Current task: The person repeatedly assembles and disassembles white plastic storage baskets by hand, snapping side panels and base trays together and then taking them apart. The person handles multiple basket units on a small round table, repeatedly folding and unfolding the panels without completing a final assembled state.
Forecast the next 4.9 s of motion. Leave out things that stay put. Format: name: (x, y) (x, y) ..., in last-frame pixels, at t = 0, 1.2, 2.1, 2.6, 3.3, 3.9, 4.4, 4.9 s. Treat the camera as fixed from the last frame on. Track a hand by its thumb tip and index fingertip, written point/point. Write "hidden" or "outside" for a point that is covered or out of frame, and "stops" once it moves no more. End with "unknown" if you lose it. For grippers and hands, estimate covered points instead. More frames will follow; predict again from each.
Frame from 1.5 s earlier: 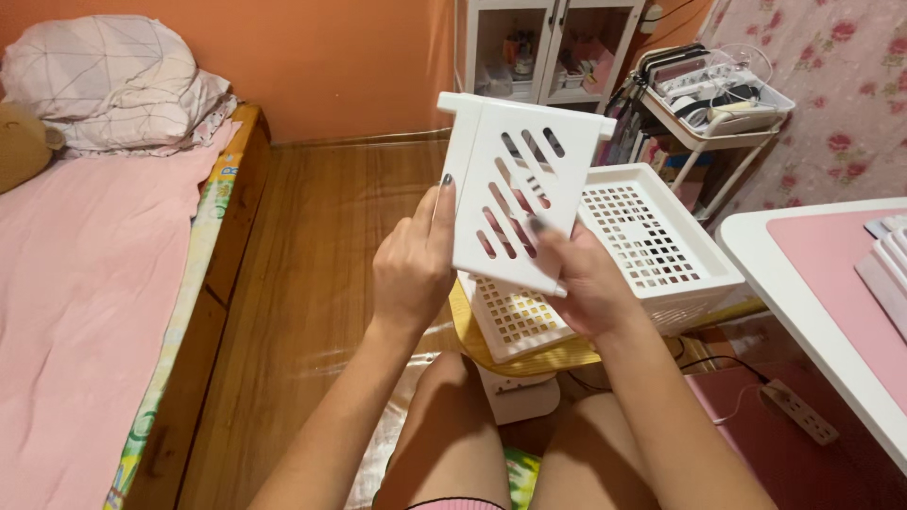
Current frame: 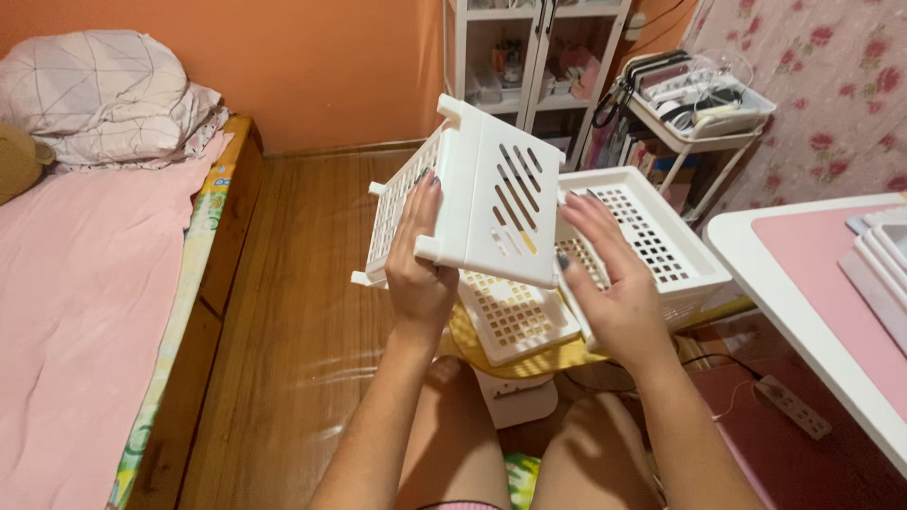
white perforated base tray: (414, 205) (395, 282) (410, 233) (411, 214) (447, 226) (440, 206) (472, 185) (447, 260)
white slotted side panel: (510, 198) (495, 215) (507, 189) (504, 209) (528, 245) (535, 277) (569, 250) (542, 295)
white slotted side panel: hidden (393, 357) (426, 323) (438, 313) (433, 296) (462, 189) (485, 105) (433, 159)
small white plastic foot: (377, 188) (368, 280) hidden hidden hidden (410, 143) (439, 80) (377, 156)
small white plastic foot: (361, 278) (345, 357) (347, 327) hidden hidden (349, 219) (399, 174) (379, 240)
small white plastic foot: (427, 248) (432, 233) (396, 204) (370, 210) (406, 229) (457, 296) (481, 294) (484, 351)
left hand: (466, 226)/(434, 182) (441, 250)/(440, 196) (413, 224)/(420, 165) (423, 215)/(410, 171) (447, 234)/(453, 187) (485, 278)/(493, 246) (453, 300)/(461, 212) (500, 187)/(488, 211)
right hand: (564, 261)/(562, 210) (489, 249)/(473, 214) (489, 240)/(473, 195) (559, 192)/(532, 148) (532, 133)/(518, 174) (519, 162)/(507, 189) (540, 166)/(533, 185) (497, 234)/(523, 249)

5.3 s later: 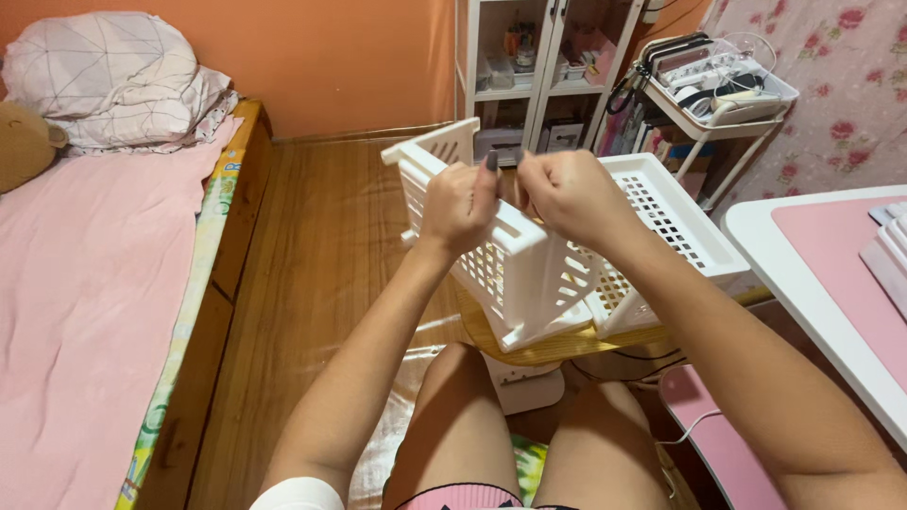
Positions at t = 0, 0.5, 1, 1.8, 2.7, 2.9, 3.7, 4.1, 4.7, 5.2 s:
white perforated base tray: (463, 248) (473, 257) (466, 280) (380, 259) (370, 295) (374, 295) (356, 287) (386, 277) (468, 295) (490, 304)
white slotted side panel: (563, 280) (576, 279) (561, 284) (512, 226) (504, 260) (500, 260) (505, 269) stops
white slotted side panel: (444, 147) (451, 161) (421, 177) (377, 202) (354, 233) (358, 232) (390, 225) (448, 209) (494, 191) (485, 178)
small white plastic foot: (390, 156) (395, 176) (412, 191) hidden hidden hidden hidden hidden hidden hidden
small white plastic foot: (510, 339) (509, 344) (469, 365) (426, 321) (422, 345) (426, 345) (408, 354) (406, 344) (520, 392) hidden
left hand: (490, 164)/(496, 205) (476, 163)/(484, 200) (480, 156)/(484, 209) (297, 157)/(346, 199) (266, 213)/(326, 244) (273, 213)/(330, 248) (256, 214)/(310, 241) (282, 239)/(320, 248) (381, 256)/(402, 242) (440, 227)/(452, 217)
right hand: (518, 157)/(527, 205) (517, 161)/(524, 193) (493, 169)/(497, 193) (521, 162)/(534, 206) (471, 283)/(490, 294) (469, 284)/(490, 293) (594, 203)/(575, 228) (501, 270)/(487, 270) (518, 273)/(521, 245) (529, 264)/(539, 219)

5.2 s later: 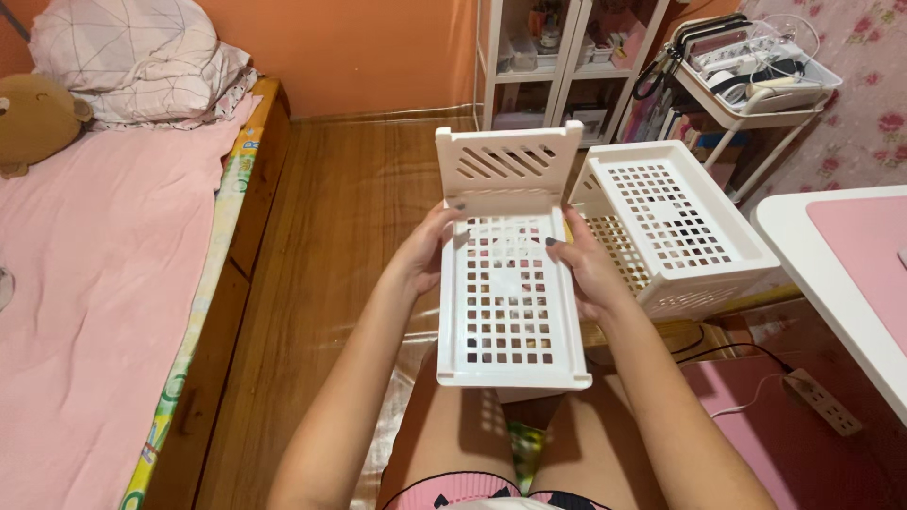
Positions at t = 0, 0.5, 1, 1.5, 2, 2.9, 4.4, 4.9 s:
white perforated base tray: (507, 290) (504, 295) (477, 292) (438, 240) (396, 276) (387, 296) (400, 233) (389, 235)
white slotted side panel: (507, 162) (495, 178) (514, 187) (484, 185) (495, 191) (492, 205) (532, 158) (541, 181)
left hand: (459, 210)/(472, 200) (444, 216)/(437, 199) (447, 203)/(418, 182) (431, 198)/(389, 155) (439, 217)/(412, 170) (438, 209)/(442, 180) (333, 199)/(316, 174) (317, 201)/(298, 178)
right hand: (549, 251)/(561, 206) (546, 255)/(545, 214) (658, 213)/(645, 189) (571, 223)/(547, 198) (485, 234)/(478, 180) (481, 235)/(462, 196) (587, 196)/(572, 182) (619, 197)/(610, 178)

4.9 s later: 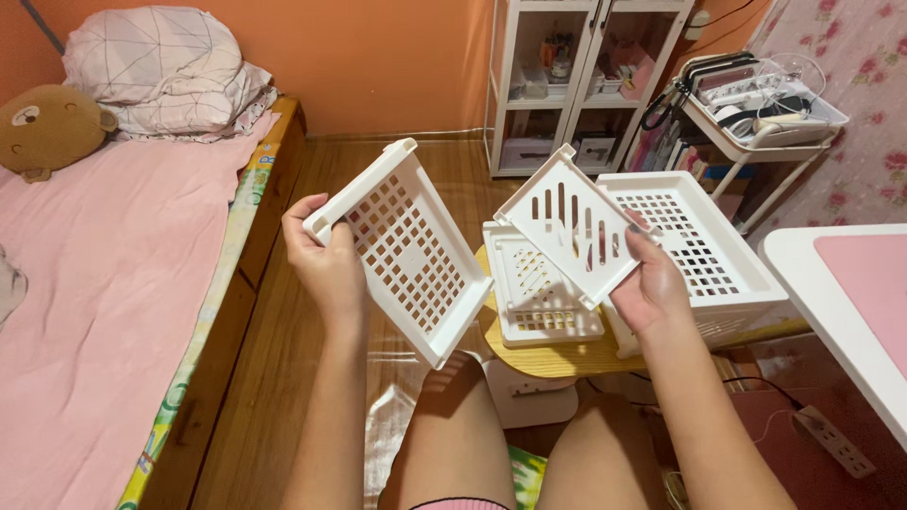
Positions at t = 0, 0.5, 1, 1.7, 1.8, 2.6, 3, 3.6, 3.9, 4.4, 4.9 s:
white perforated base tray: (405, 258) (392, 256) (387, 261) (390, 271) (390, 271) (477, 284) (520, 272) (498, 248) (487, 241) (494, 203) (496, 213)
white slotted side panel: (574, 225) (626, 214) (543, 235) (527, 270) (532, 286) stops
small white plastic foot: hidden hidden hidden hidden hidden hidden (407, 223) (399, 228) (459, 227) (523, 244) (526, 253)
left hand: (338, 222)/(323, 199) (320, 225)/(305, 203) (316, 232)/(300, 211) (318, 239)/(303, 218) (319, 240)/(304, 219) (398, 245)/(389, 238) (428, 243)/(414, 195) (427, 216)/(410, 216) (462, 236)/(441, 215) (506, 262)/(487, 236) (508, 254)/(476, 238)
right hand: (632, 230)/(623, 211) (676, 240)/(675, 214) (584, 258)/(584, 248) (565, 290)/(569, 279) (565, 290)/(563, 286) (568, 302)/(562, 279) (588, 290)/(570, 285) (598, 261)/(574, 258) (589, 245)/(568, 237) (512, 261)/(522, 247) (524, 265)/(517, 259)

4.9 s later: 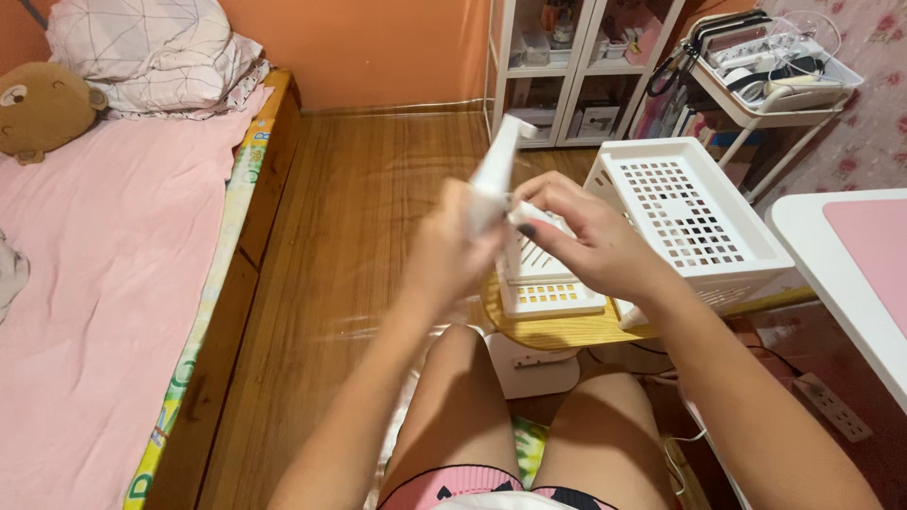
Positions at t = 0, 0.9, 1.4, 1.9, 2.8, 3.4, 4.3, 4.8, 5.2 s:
white perforated base tray: (493, 177) (434, 214) (398, 228) (395, 232) (425, 219) (448, 203) (463, 185) (410, 170) (373, 176)
small white plastic foot: (524, 215) (573, 192) (561, 263) (533, 276) (518, 272) stops
small white plastic foot: hidden (434, 300) (407, 307) (404, 311) (442, 293) (462, 285) (468, 275) (522, 232) (538, 273)
small white plastic foot: hidden (499, 219) (465, 228) (461, 234) hidden hidden hidden (513, 186) (473, 187)
left hand: (505, 219)/(473, 203) (404, 187)/(394, 183) (360, 207)/(348, 199) (360, 207)/(349, 205) (399, 192)/(385, 182) (434, 209)/(422, 192) (463, 248)/(451, 200) (374, 217)/(360, 184) (338, 221)/(321, 187)
right hand: (522, 227)/(515, 223) (583, 207)/(565, 197) (565, 273)/(562, 261) (541, 275)/(545, 266) (543, 244)/(530, 242) (462, 299)/(460, 278) (475, 280)/(453, 256) (535, 247)/(522, 232) (547, 282)/(536, 268)

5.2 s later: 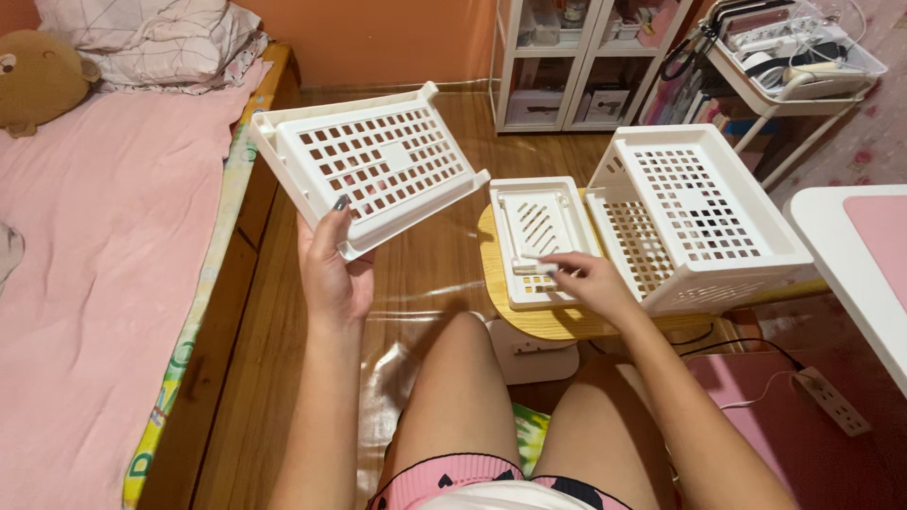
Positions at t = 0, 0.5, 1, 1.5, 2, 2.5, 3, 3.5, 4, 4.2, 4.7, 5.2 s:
white perforated base tray: (377, 163) (367, 171) (370, 170) (362, 171) (371, 175) (409, 174) (451, 176) (436, 207) (432, 200) (436, 201) (415, 189) (366, 177)
small white plastic foot: (546, 268) (545, 277) (540, 277) (535, 276) (529, 281) stops
small white plastic foot: (482, 177) (469, 185) (473, 185) (468, 184) (476, 188) (528, 186) (571, 212) (563, 235) (570, 239) (567, 241) (603, 246) (583, 236)
left hand: (340, 210)/(322, 173) (335, 216)/(316, 181) (334, 214)/(316, 178) (321, 217)/(304, 181) (329, 218)/(314, 180) (333, 215)/(349, 188) (318, 223)/(377, 181) (492, 238)/(506, 232) (499, 234)/(513, 228) (499, 235)/(516, 228) (484, 231)/(485, 241) (440, 215)/(453, 208)
right hand: (552, 276)/(541, 262) (544, 288)/(542, 286) (531, 260)/(530, 247) (536, 284)/(539, 271) (542, 277)/(538, 277) (570, 210)/(566, 191) (556, 202)/(554, 177) (546, 230)/(550, 202) (553, 232)/(574, 250) (553, 233)/(573, 252) (581, 234)/(578, 243) (588, 237)/(581, 244)

